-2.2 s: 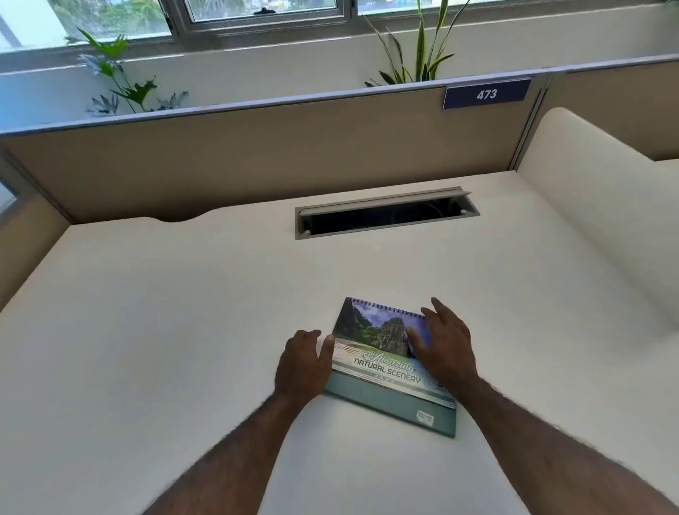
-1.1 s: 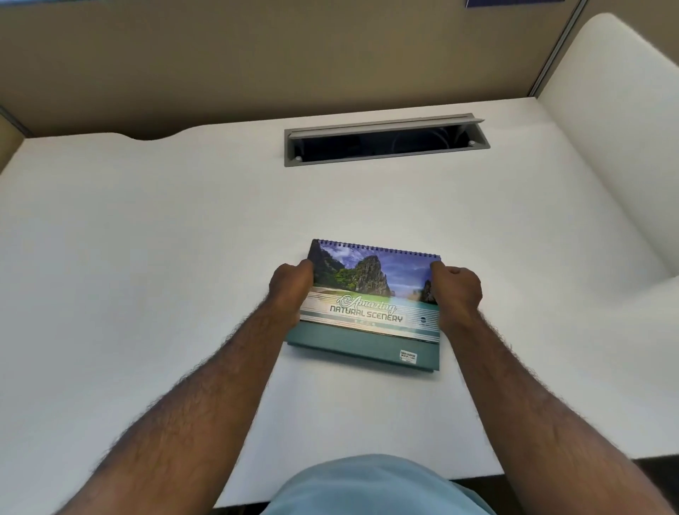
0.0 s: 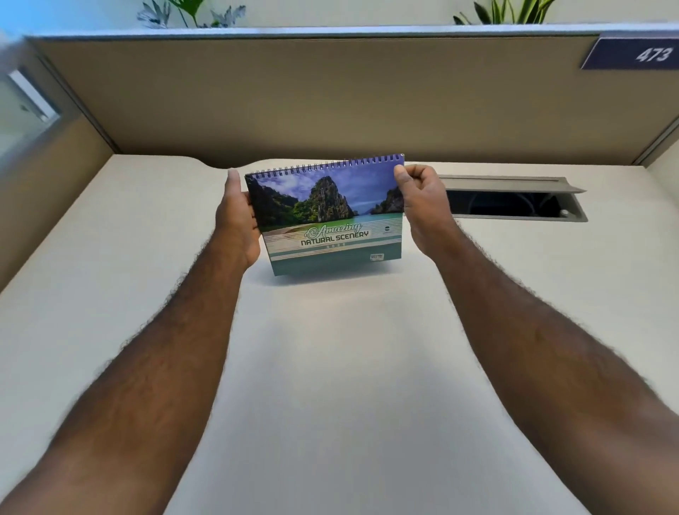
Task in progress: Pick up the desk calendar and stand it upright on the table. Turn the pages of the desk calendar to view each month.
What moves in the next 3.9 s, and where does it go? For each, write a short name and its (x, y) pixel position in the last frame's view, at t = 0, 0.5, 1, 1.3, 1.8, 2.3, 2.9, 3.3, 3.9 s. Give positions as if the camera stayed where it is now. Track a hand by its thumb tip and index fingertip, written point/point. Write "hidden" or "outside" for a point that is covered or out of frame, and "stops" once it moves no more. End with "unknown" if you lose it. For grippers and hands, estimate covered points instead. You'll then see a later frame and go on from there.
spiral-bound desk calendar: (328, 216) (286, 166) stops
left hand: (233, 169)/(275, 187) (203, 123)/(239, 134) (210, 125)/(242, 136) (208, 125)/(242, 137) (203, 126)/(245, 146) (197, 125)/(246, 148) (193, 129)/(241, 148) (195, 132)/(240, 150) (200, 136)/(240, 151)
right hand: (396, 169)/(397, 176) (342, 137)/(342, 133) (330, 157)/(335, 148) (332, 165)/(343, 169) (335, 160)/(343, 170) (343, 161)/(348, 167) (366, 51)/(328, 89) (332, 87)/(336, 115) (328, 170)/(341, 167)

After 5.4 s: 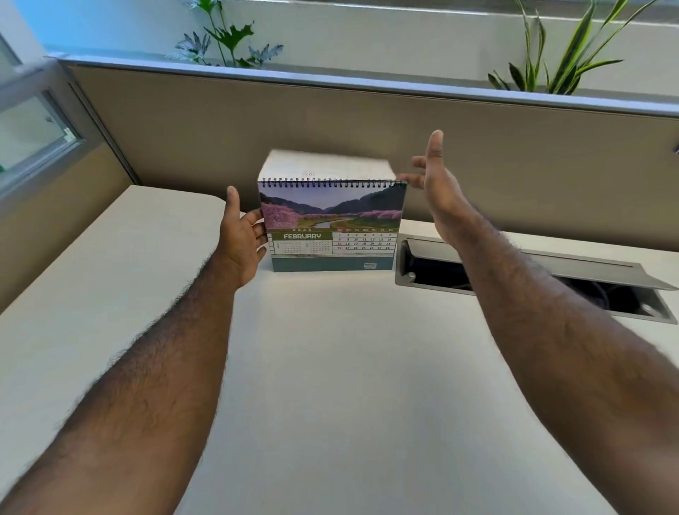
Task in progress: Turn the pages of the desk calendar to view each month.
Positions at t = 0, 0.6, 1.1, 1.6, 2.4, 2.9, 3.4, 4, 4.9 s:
right hand: (434, 136)/(414, 157) (384, 235)/(393, 240) (400, 226)/(403, 238) (463, 129)/(394, 144) (379, 236)/(388, 237) (395, 235)/(400, 246) (412, 174)/(395, 197) (403, 146)/(402, 153) (389, 226)/(391, 244)

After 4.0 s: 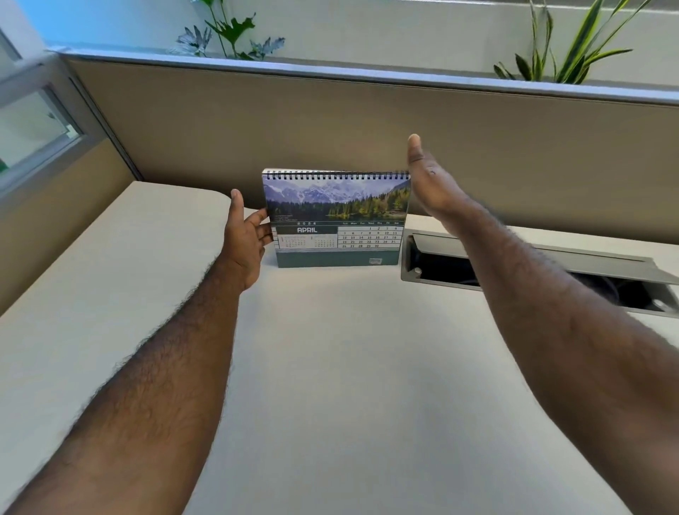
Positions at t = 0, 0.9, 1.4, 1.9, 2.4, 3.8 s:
right hand: (411, 138)/(409, 146) (395, 221)/(398, 239) (475, 108)/(401, 134) (438, 144)/(394, 176) (382, 229)/(393, 229) (437, 129)/(402, 158)

